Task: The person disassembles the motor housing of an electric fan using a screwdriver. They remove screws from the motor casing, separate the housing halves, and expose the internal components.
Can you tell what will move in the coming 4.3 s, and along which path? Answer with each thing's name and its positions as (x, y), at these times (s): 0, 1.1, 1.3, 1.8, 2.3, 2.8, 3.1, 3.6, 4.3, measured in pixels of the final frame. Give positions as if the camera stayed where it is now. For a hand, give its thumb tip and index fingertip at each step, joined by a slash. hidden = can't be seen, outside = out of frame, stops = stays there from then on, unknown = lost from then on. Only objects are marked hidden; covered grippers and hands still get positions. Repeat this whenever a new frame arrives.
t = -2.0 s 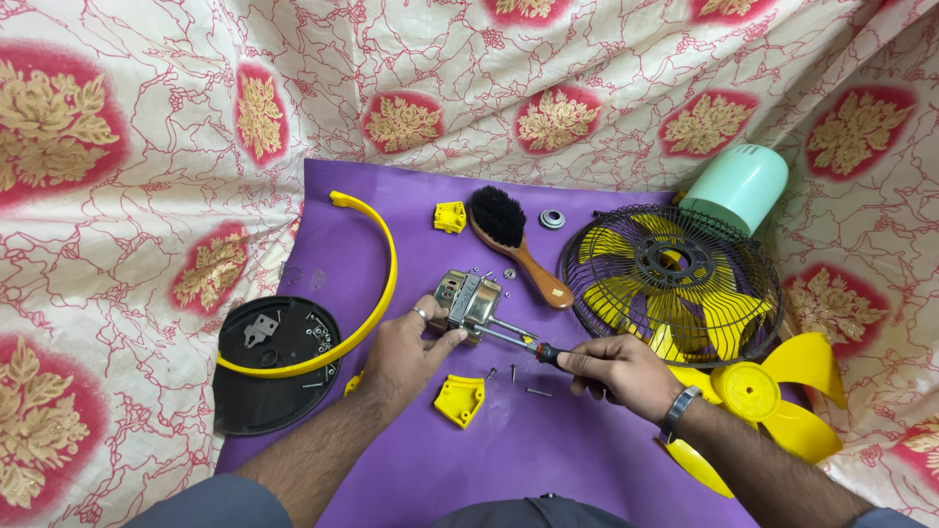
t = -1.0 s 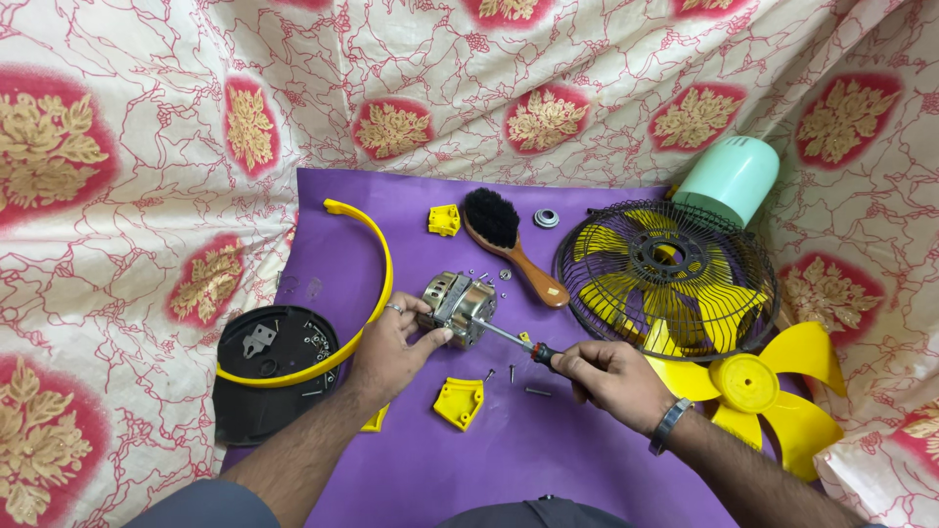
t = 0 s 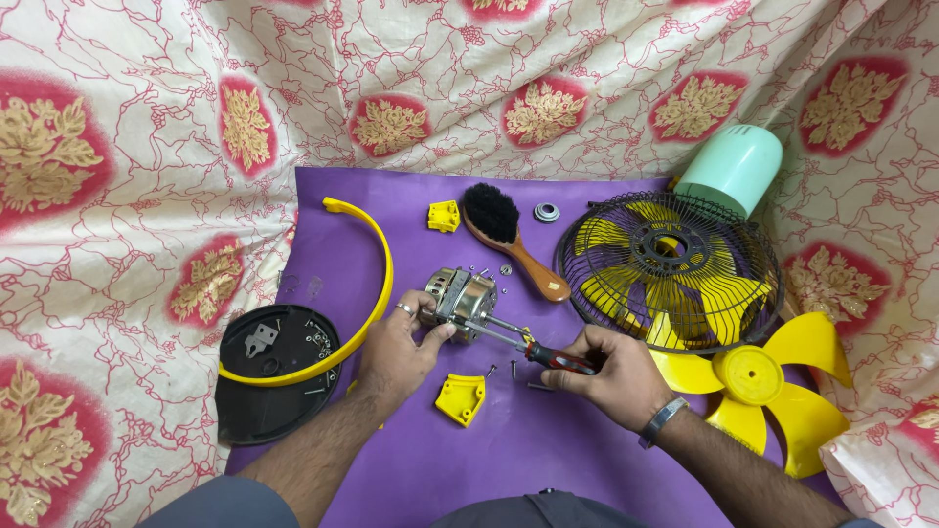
red and black screwdriver: (538, 353) (549, 323) (550, 320) (547, 329) stops
right hand: (546, 381)/(567, 370) (590, 308)/(599, 323) (596, 304)/(598, 304) (592, 312)/(597, 334) (579, 319)/(592, 334) (573, 337)/(586, 328) (579, 326)/(585, 342) (576, 323)/(585, 342) (580, 324)/(582, 324)

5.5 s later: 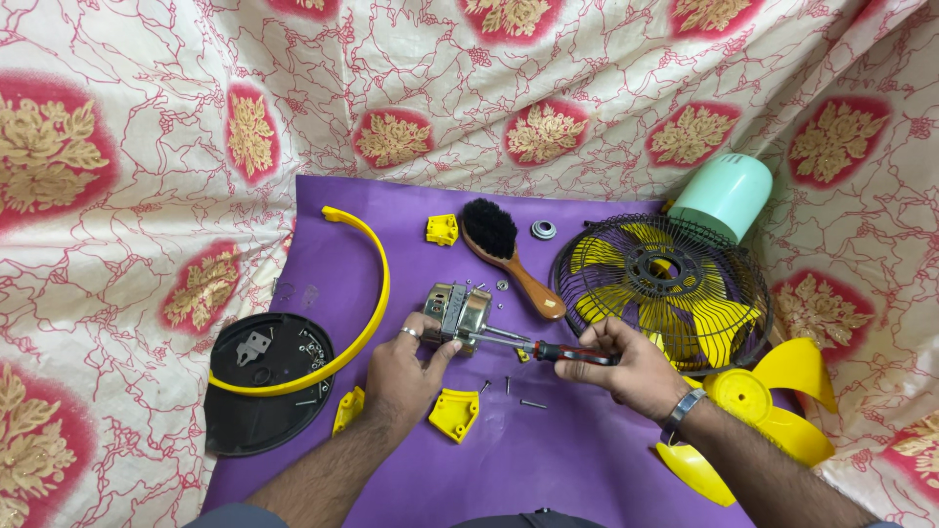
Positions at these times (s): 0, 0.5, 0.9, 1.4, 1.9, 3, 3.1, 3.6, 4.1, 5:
right hand: (563, 364)/(580, 355) (565, 357)/(580, 350) (563, 357)/(576, 351) (560, 366)/(577, 352) (560, 373)/(575, 356) (565, 358)/(575, 362) (565, 351)/(568, 356) (557, 368)/(570, 356) (555, 372)/(567, 357) (544, 378)/(560, 361)

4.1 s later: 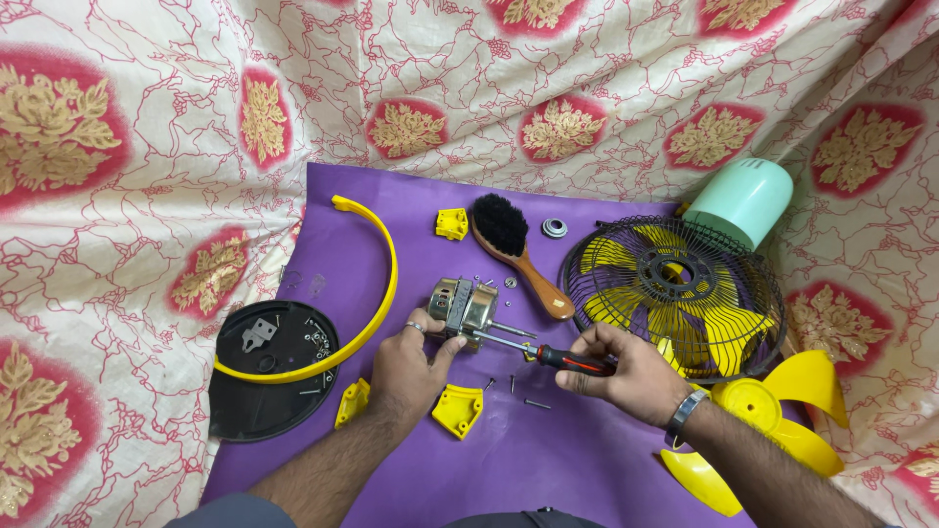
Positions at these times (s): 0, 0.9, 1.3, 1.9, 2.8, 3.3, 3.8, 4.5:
red and black screwdriver: (544, 355) (538, 361) (536, 367) (539, 372) (541, 320) (539, 394) stops
left hand: (460, 342)/(436, 331) (456, 339)/(438, 321) (454, 340)/(437, 324) (491, 371)/(439, 280) (485, 351)/(454, 287) (493, 360)/(443, 291) (474, 362)/(445, 322) (470, 364)/(441, 324)
right hand: (562, 374)/(574, 360) (550, 380)/(567, 364) (544, 390)/(559, 376) (551, 377)/(560, 398) (532, 342)/(546, 366) (542, 416)/(576, 429) (545, 411)/(577, 422) (542, 408)/(567, 409)

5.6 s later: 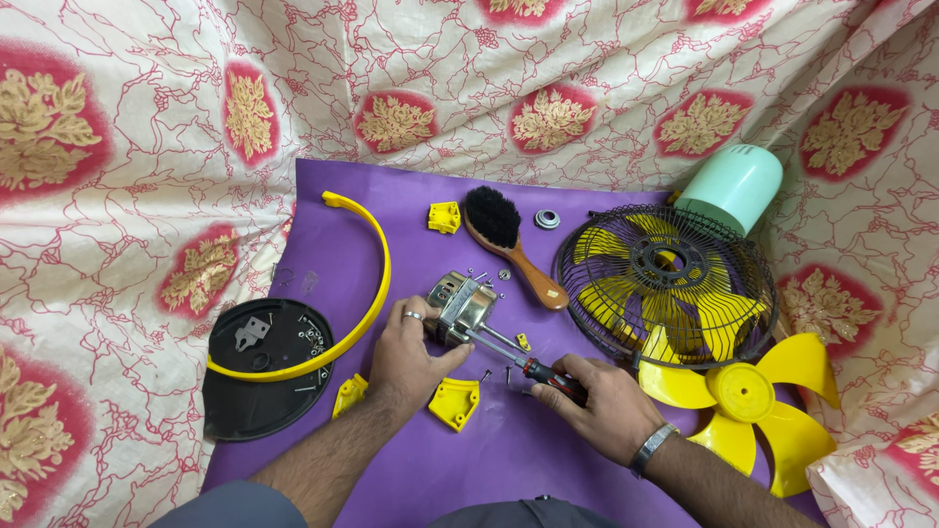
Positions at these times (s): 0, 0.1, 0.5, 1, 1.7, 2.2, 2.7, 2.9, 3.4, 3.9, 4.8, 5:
red and black screwdriver: (533, 370) (534, 371) (535, 365) (539, 362) (542, 353) (538, 363) (539, 363) (537, 365) (538, 364) (526, 366) (528, 324) (523, 327)
left hand: (464, 352)/(433, 313) (464, 352)/(433, 313) (465, 350)/(432, 314) (465, 348)/(432, 314) (467, 345)/(433, 312) (466, 344)/(434, 310) (467, 345)/(431, 312) (466, 347)/(428, 317) (466, 346)/(431, 314) (468, 338)/(424, 303) stops
right hand: (537, 396)/(558, 379) (537, 398)/(557, 374) (541, 400)/(558, 366) (542, 398)/(563, 374) (551, 367)/(555, 387) (545, 378)/(550, 378) (543, 368)/(556, 379) (536, 377)/(551, 371) (535, 367)/(552, 377) (533, 394)/(547, 372) (516, 388)/(537, 375) (520, 383)/(533, 380)

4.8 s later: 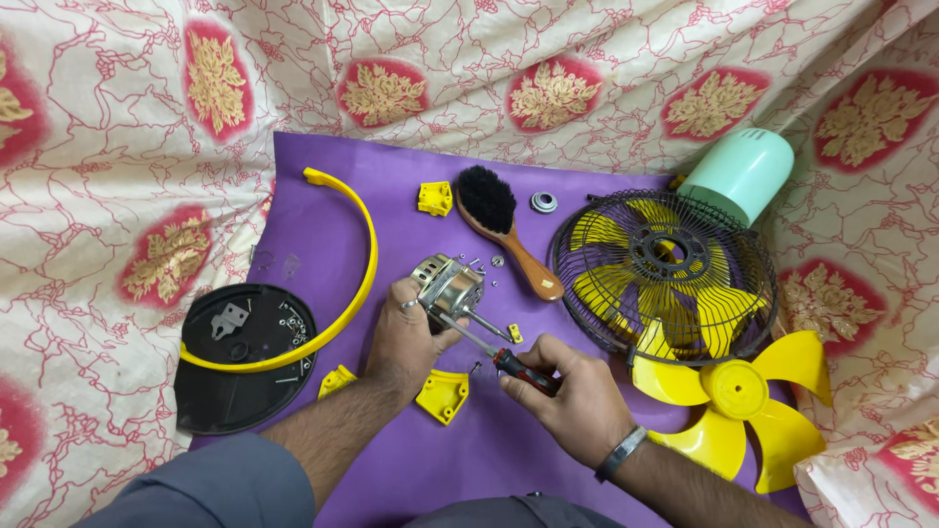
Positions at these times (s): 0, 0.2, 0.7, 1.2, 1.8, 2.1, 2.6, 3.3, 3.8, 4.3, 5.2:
metal fan motor: (446, 289) (444, 288) (449, 290) (447, 288) (445, 287) (446, 285) (448, 285) (414, 341) (425, 345) stops
red and black screwdriver: (505, 361) (501, 361) (509, 353) (504, 352) (498, 355) (538, 344) (551, 332) stops
long silver screw: (520, 390) (520, 390) (520, 390) (520, 390) (520, 390) (520, 390) (520, 390) (512, 399) (489, 345) (483, 323) (471, 296)
left hand: (460, 324)/(422, 284) (459, 323)/(417, 285) (468, 327)/(420, 288) (463, 322)/(421, 285) (458, 318)/(423, 282) (462, 324)/(414, 280) (463, 323)/(425, 261) (457, 383)/(375, 315) (407, 268)/(408, 252) (431, 276)/(426, 270) (385, 306)/(383, 314)
right hand: (502, 385)/(524, 372) (506, 379)/(520, 376) (510, 379)/(520, 361) (505, 366)/(508, 367) (505, 355)/(510, 367) (550, 354)/(547, 353) (563, 376)/(558, 343) (520, 396)/(520, 389) (502, 338)/(501, 339) (498, 327)/(497, 330) (471, 312)/(471, 307)

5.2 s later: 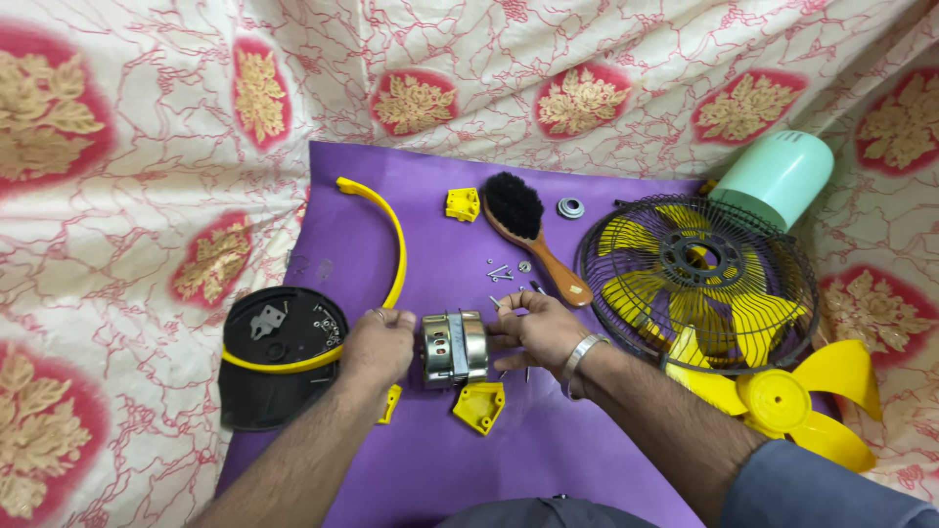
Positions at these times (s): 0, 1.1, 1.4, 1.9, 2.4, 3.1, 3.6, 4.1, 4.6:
metal fan motor: (455, 348) (455, 309) (454, 303) stops
long silver screw: (496, 302) (476, 323) (470, 319) stops
left hand: (409, 311)/(408, 319) (415, 318)/(413, 317) (433, 325)/(428, 324) (441, 329)/(439, 326) (438, 326)/(435, 323) (439, 325)/(437, 322) (448, 327)/(438, 321) (450, 327)/(438, 323) (458, 333)/(435, 319)
right hand: (495, 317)/(494, 312) (487, 328)/(488, 322) (479, 334)/(482, 329) (477, 330)/(484, 325) (475, 327)/(488, 319) (470, 328)/(482, 315) (468, 328)/(482, 314) (470, 326)/(482, 314) (473, 322)/(477, 309)

